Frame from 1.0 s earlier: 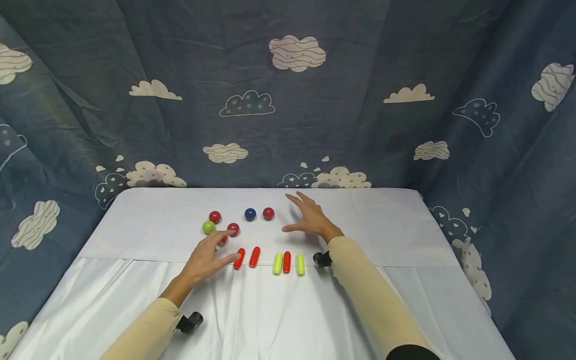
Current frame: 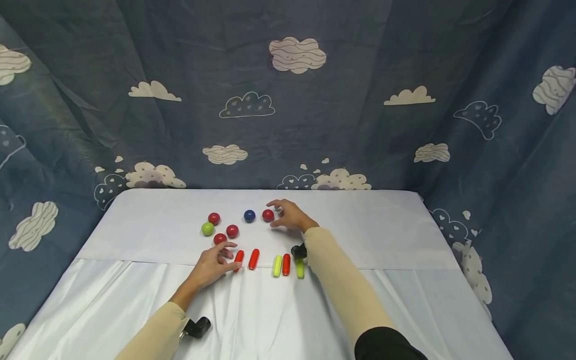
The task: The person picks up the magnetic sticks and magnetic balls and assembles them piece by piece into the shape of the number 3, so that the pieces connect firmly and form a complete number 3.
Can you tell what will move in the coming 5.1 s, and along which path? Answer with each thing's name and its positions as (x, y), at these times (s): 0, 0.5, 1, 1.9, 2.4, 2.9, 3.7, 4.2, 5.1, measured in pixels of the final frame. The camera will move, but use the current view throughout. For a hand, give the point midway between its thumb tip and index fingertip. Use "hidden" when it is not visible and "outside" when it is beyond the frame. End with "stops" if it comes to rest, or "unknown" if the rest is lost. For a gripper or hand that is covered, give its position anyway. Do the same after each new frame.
red magnetic stick: (239, 259) (239, 259) (238, 257) (238, 260) (239, 260) (256, 269) (281, 296) (284, 299) (286, 296)
left hand: (248, 254) (248, 256) (248, 257) (249, 260) (250, 261) (270, 271) (293, 297) (297, 299) (299, 295)

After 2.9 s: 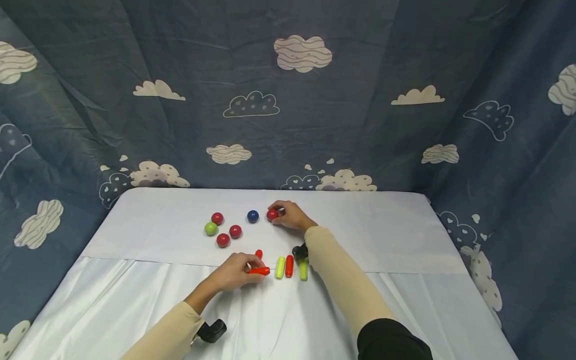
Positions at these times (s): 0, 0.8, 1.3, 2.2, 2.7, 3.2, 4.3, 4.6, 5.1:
red magnetic stick: (258, 271) (283, 298) (287, 301) stops
red magnetic ball: (273, 215) (273, 215) (273, 215) (274, 214) (282, 213) (299, 226) (319, 265) (319, 276) (315, 295)
left hand: (273, 273) (296, 300) (300, 301) (302, 297) stops
right hand: (280, 215) (280, 215) (280, 215) (281, 214) (288, 213) (303, 226) (325, 266) (326, 277) (322, 295)

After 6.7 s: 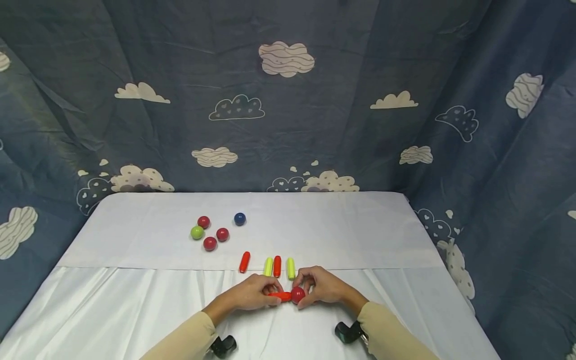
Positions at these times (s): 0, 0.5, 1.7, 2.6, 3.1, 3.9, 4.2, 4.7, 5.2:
red magnetic ball: (210, 243) (210, 243) (210, 243) (208, 249) (209, 251) (225, 269) (233, 282) (244, 295) (254, 295)
left hand: (290, 296) (277, 291) (220, 240) (220, 246) (222, 250) (238, 269) (247, 282) (258, 295) (267, 295)

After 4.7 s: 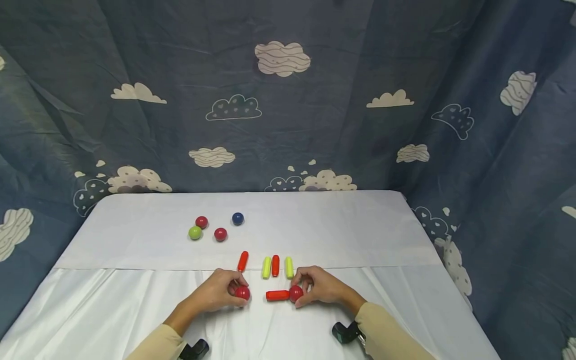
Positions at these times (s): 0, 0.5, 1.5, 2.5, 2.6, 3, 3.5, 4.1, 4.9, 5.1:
red magnetic ball: (242, 294) (252, 294) (260, 294) stops
left hand: (256, 294) (264, 294) (275, 295) (279, 293) stops
right hand: (302, 294) (302, 294) (302, 294) (301, 288) (301, 283) (300, 264) (292, 262) (295, 262) (301, 261) (301, 263)

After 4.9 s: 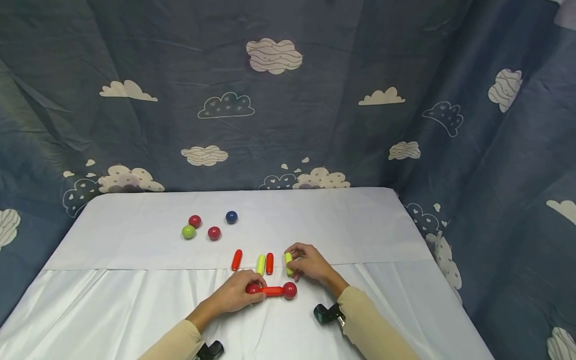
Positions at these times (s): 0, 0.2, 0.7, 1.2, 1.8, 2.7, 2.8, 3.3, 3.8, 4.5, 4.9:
blue magnetic ball: (231, 217) (231, 217) (231, 217) (231, 217) (231, 217) (231, 217) (231, 217) (227, 217) (222, 220) (236, 214) (255, 215)
right hand: (295, 258) (295, 260) (293, 265) (292, 263) (288, 244) (248, 217) (244, 217) (237, 217) (229, 221) (244, 213) (261, 215)

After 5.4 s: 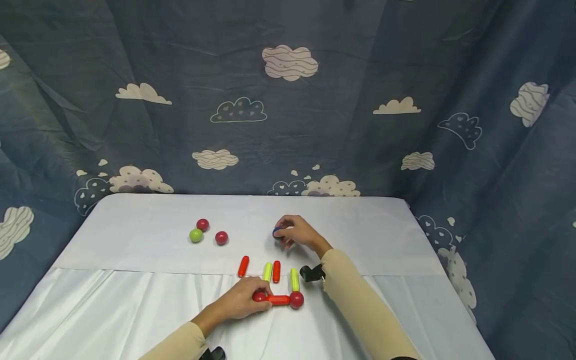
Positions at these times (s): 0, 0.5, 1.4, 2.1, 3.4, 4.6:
blue magnetic ball: (278, 233) (285, 245) (295, 259) stops
red magnetic stick: (276, 271) (276, 271) (276, 271) (276, 271) (277, 271) (289, 242)
right hand: (283, 231) (290, 242) (300, 255) (299, 257) (287, 268) (294, 240)

